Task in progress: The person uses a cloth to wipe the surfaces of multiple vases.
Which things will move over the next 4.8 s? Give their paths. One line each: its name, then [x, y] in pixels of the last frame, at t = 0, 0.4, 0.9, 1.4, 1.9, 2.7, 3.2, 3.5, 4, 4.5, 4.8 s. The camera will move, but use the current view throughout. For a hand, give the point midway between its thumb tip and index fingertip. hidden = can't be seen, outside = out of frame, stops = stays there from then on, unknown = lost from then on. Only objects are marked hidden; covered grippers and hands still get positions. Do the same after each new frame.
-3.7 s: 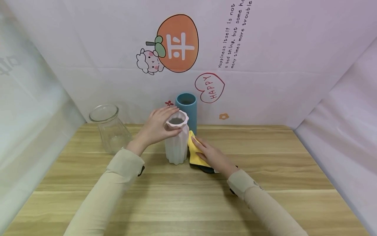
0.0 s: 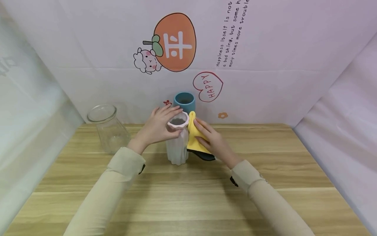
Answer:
yellow cloth with dark backing: [197, 138] [196, 144] [202, 154] [197, 137] [193, 138] [196, 149] [190, 138] [189, 141] [196, 155] [193, 146] [191, 139]
right hand: [199, 131] [198, 136] [199, 146] [200, 129] [195, 130] [197, 140] [193, 130] [192, 134] [195, 147] [195, 138] [193, 132]

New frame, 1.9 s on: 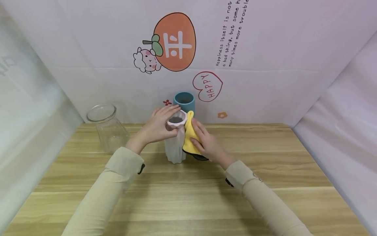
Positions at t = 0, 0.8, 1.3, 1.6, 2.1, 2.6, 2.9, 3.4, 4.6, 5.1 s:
yellow cloth with dark backing: [193, 138] [196, 149] [190, 138] [189, 141] [196, 154] [193, 146] [191, 139] [190, 147] [186, 140] [191, 149]
right hand: [195, 130] [197, 140] [192, 129] [192, 133] [195, 146] [195, 137] [192, 132] [191, 141] [189, 133] [191, 143]

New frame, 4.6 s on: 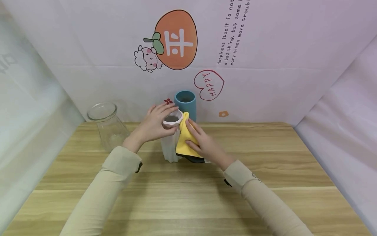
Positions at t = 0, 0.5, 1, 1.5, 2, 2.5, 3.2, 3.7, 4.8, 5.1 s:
yellow cloth with dark backing: [187, 140] [192, 148] [193, 149] [192, 136] [191, 136] [193, 144] [194, 140] [191, 139] [195, 144] [193, 138]
right hand: [190, 132] [192, 142] [193, 142] [194, 129] [194, 127] [193, 138] [196, 132] [194, 130] [195, 137] [194, 130]

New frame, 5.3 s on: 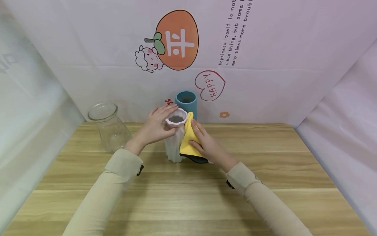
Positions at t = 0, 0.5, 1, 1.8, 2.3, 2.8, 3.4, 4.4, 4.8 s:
yellow cloth with dark backing: [191, 140] [193, 147] [196, 148] [192, 143] [197, 151] [195, 137] [196, 147] [193, 140] [197, 152]
right hand: [193, 131] [195, 140] [198, 139] [195, 135] [197, 143] [196, 129] [196, 140] [195, 132] [197, 143]

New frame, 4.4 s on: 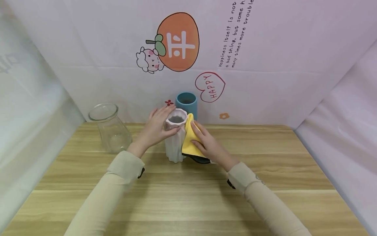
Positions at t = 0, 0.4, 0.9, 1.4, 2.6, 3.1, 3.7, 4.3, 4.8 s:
yellow cloth with dark backing: [193, 140] [197, 153] [197, 142] [194, 140] [195, 139] [198, 150] [196, 136] [195, 144] [198, 150]
right hand: [195, 133] [197, 144] [198, 132] [196, 130] [197, 129] [198, 142] [198, 127] [196, 136] [198, 143]

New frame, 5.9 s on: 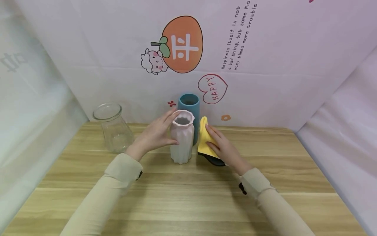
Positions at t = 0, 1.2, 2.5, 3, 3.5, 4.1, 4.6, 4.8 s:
white ribbed vase: [182, 138] [188, 138] [193, 138] [197, 138] [203, 136] [208, 132] [210, 130] hidden
yellow cloth with dark backing: [208, 143] [215, 139] [224, 136] [232, 134] [236, 136] [239, 139] stops
left hand: [183, 128] [192, 131] [196, 130] [200, 131] [208, 130] [214, 125] [216, 122] unknown
right hand: [210, 134] [218, 129] [228, 126] [235, 124] [239, 126] [242, 129] stops

